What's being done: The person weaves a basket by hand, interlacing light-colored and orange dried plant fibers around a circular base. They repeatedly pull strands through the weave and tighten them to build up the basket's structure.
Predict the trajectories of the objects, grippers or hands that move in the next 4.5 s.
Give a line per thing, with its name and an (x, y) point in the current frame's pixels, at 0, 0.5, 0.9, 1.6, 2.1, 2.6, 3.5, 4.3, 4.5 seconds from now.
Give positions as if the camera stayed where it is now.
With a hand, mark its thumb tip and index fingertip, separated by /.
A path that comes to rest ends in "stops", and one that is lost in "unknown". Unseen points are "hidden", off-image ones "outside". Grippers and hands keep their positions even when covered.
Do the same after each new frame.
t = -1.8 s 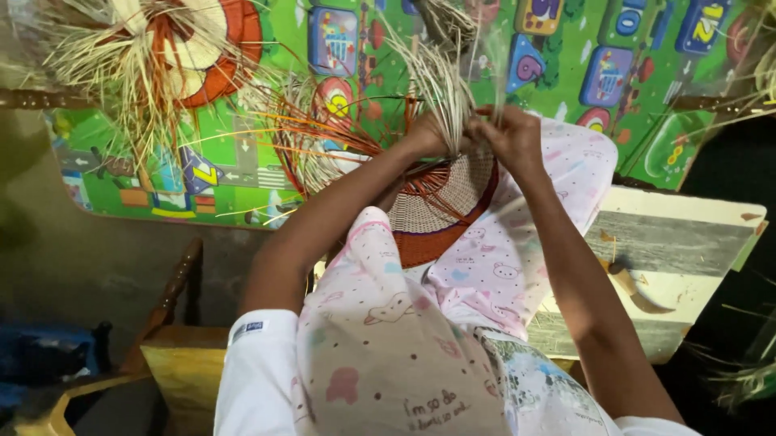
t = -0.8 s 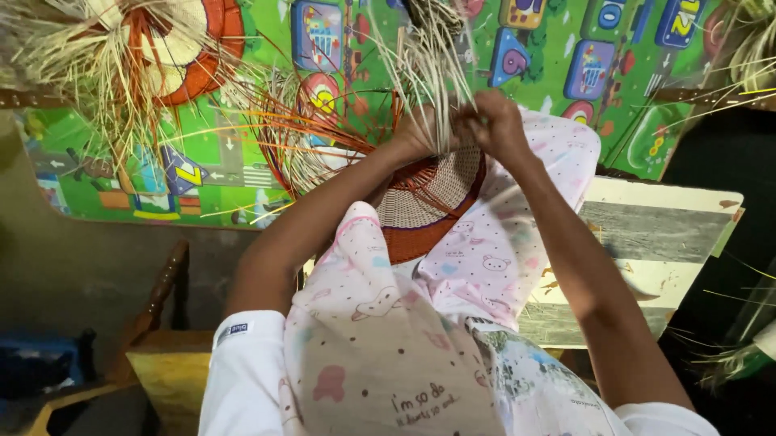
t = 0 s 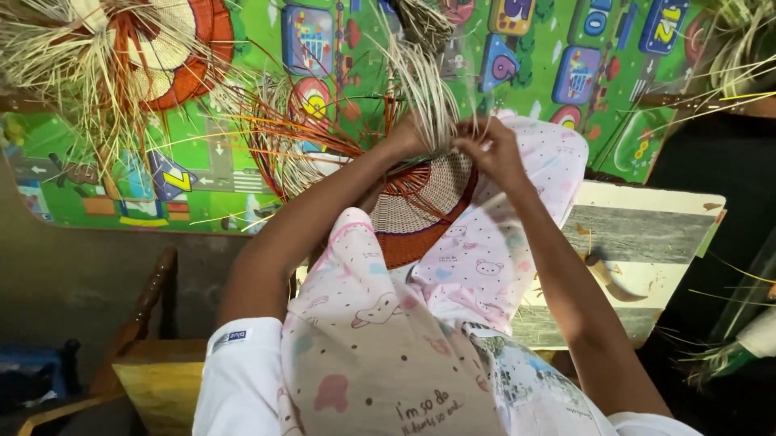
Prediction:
bunch of pale plant fibers: (427, 92) (428, 92) (431, 95) (432, 93) (434, 93) (437, 95) (451, 155) (460, 169) (462, 164)
left hand: (446, 138)/(445, 130) (441, 138)/(438, 132) (451, 140)/(445, 134) (448, 150)/(440, 145) (451, 151)/(440, 147) (451, 140)/(441, 140) unknown
right hand: (453, 145)/(461, 130) (460, 131)/(464, 133) (459, 153)/(466, 154) (470, 138)/(474, 136) (468, 125)/(474, 123) (477, 123)/(472, 122) (524, 373)/(520, 367) (513, 118)/(512, 114) (614, 69)/(601, 70)

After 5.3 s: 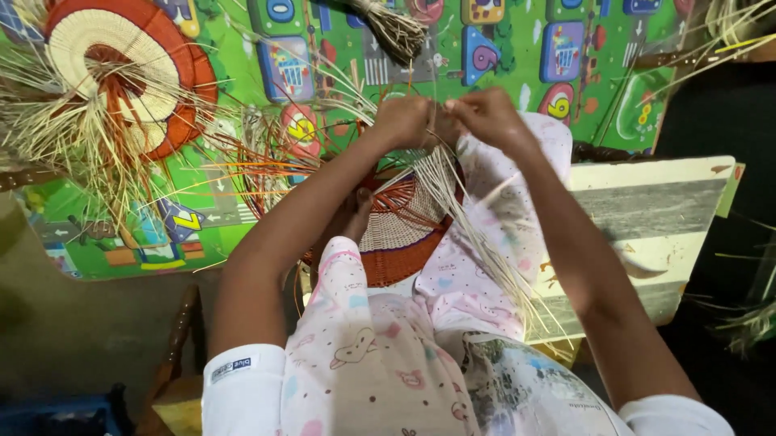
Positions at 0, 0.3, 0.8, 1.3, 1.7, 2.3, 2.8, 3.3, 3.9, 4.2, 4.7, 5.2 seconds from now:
round orange and cream woven basket: (390, 218) (391, 220) (391, 220) (390, 221) (390, 223) (381, 222) (375, 226) (374, 227) (378, 223) (375, 225) (374, 227) (366, 232)
bunch of pale plant fibers: (439, 176) (439, 175) (439, 175) (436, 175) (437, 177) (430, 164) (427, 175) (429, 176) (435, 176) (437, 181) (427, 173) (423, 161)
left hand: (438, 140)/(431, 137) (439, 137)/(432, 134) (434, 133)/(440, 124) (434, 133)/(437, 123) (437, 137)/(433, 132) (411, 178)/(413, 174) (387, 176)/(388, 177) (367, 146)/(359, 154) (379, 171)/(383, 181) (385, 178)/(390, 180) (377, 207)/(385, 202) (307, 236)/(301, 236)
right hand: (446, 120)/(447, 129) (460, 125)/(450, 131) (439, 131)/(438, 143) (435, 129)/(435, 143) (445, 91)/(443, 106) (440, 127)/(440, 134) (406, 164)/(398, 160) (397, 158)/(396, 156) (403, 168)/(403, 166) (407, 172)/(405, 169) (405, 168)/(408, 167) (389, 212)/(377, 195)

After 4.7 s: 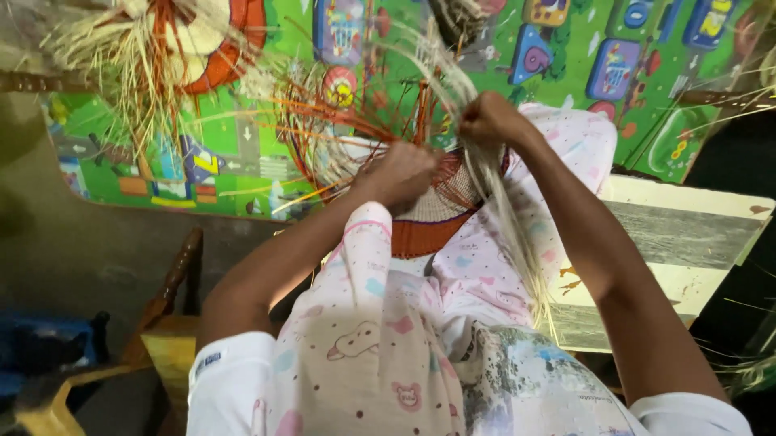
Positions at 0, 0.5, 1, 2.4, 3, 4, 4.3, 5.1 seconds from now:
round orange and cream woven basket: (415, 190) (408, 192) (413, 190) (427, 188) (430, 184) stops
bunch of pale plant fibers: (480, 145) (481, 130) (481, 130) (461, 95) (466, 72) (476, 73) (468, 60) (475, 55)
left hand: (425, 168)/(433, 165) (350, 182)/(342, 182) (345, 228)/(329, 232) (448, 123)/(444, 132) (460, 136)/(458, 133) (466, 136)/(465, 132) (469, 127)/(464, 124) (480, 112)/(464, 107)
right hand: (459, 136)/(461, 137) (434, 177)/(426, 157) (440, 165)/(434, 157) (601, 115)/(599, 109) (471, 128)/(480, 123) (476, 112)/(498, 117) (471, 119)/(479, 122) (475, 99)/(490, 96)

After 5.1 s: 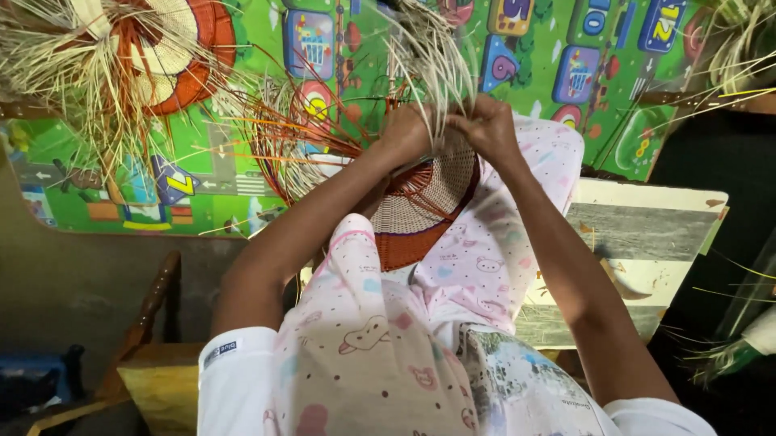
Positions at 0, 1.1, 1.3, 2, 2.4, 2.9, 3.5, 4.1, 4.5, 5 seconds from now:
bunch of pale plant fibers: (436, 79) (432, 88) (432, 87) (429, 97) (434, 97) (437, 98) (439, 93) (440, 83) (434, 95) (431, 92)
right hand: (439, 120)/(453, 117) (440, 123)/(446, 119) (431, 135)/(449, 119) (455, 140)/(457, 137) (451, 140)/(454, 138) (448, 144)/(454, 142) (461, 135)/(468, 130) (459, 143)/(463, 137) (461, 135)/(463, 133) (460, 131)/(461, 122)

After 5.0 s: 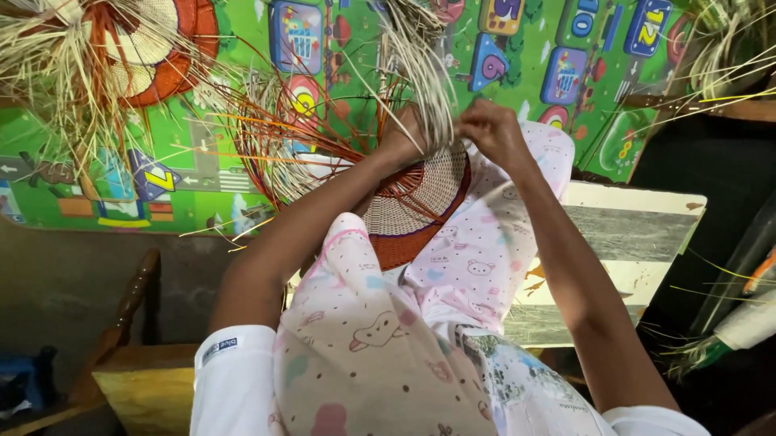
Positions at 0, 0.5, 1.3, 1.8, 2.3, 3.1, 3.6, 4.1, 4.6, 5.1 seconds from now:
bunch of pale plant fibers: (427, 92) (431, 87) (448, 148) (446, 160) (449, 160) (448, 163) (445, 165) (447, 162) (451, 161) (446, 153)
left hand: (447, 132)/(436, 133) (411, 93)/(415, 110) (460, 89)/(433, 104) (436, 110)/(431, 115) (445, 138)/(445, 135) (443, 116)/(435, 118) (448, 127)/(434, 120) (444, 121)/(437, 117) (456, 137)/(455, 132) (347, 194)/(354, 189)
right hand: (455, 132)/(457, 123) (457, 144)/(459, 105) (542, 330)/(519, 332) (445, 115)/(450, 134) (472, 125)/(466, 127) (461, 108)/(462, 123) (479, 69)/(471, 78) (488, 50)/(489, 62) unknown

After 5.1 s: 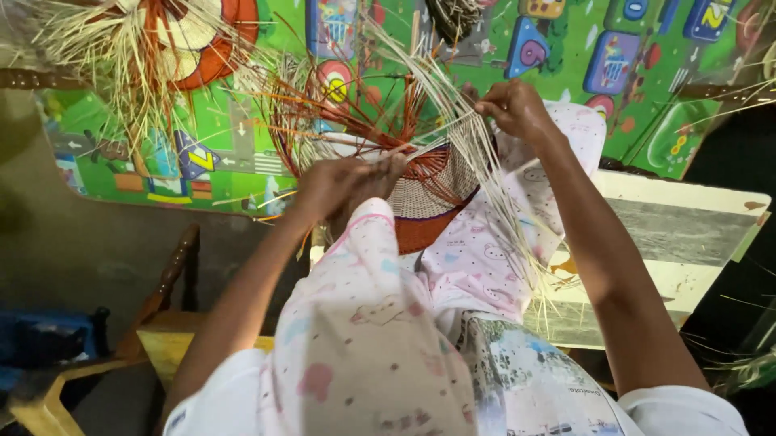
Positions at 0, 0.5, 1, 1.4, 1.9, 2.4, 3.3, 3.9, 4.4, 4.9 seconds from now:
bunch of pale plant fibers: (470, 138) (464, 133) (448, 103) (440, 73) (440, 70) (432, 62) (421, 77) (428, 78) (424, 76) (431, 79)
left hand: (366, 174)/(374, 170) (348, 197)/(341, 207) (440, 136)/(443, 137) (445, 133)/(441, 132) (445, 132)/(442, 131) (440, 129)/(442, 118) (454, 132)/(450, 127) (461, 124)/(455, 111) (453, 117)/(448, 119) (461, 117)/(454, 121)
right hand: (477, 108)/(480, 112) (485, 127)/(475, 106) (454, 154)/(453, 132) (450, 127)/(455, 123) (446, 130)/(456, 123) (439, 121)/(455, 116) (448, 112)/(455, 106) (455, 110)/(457, 100) (455, 93)/(450, 94) (460, 104)/(466, 103)

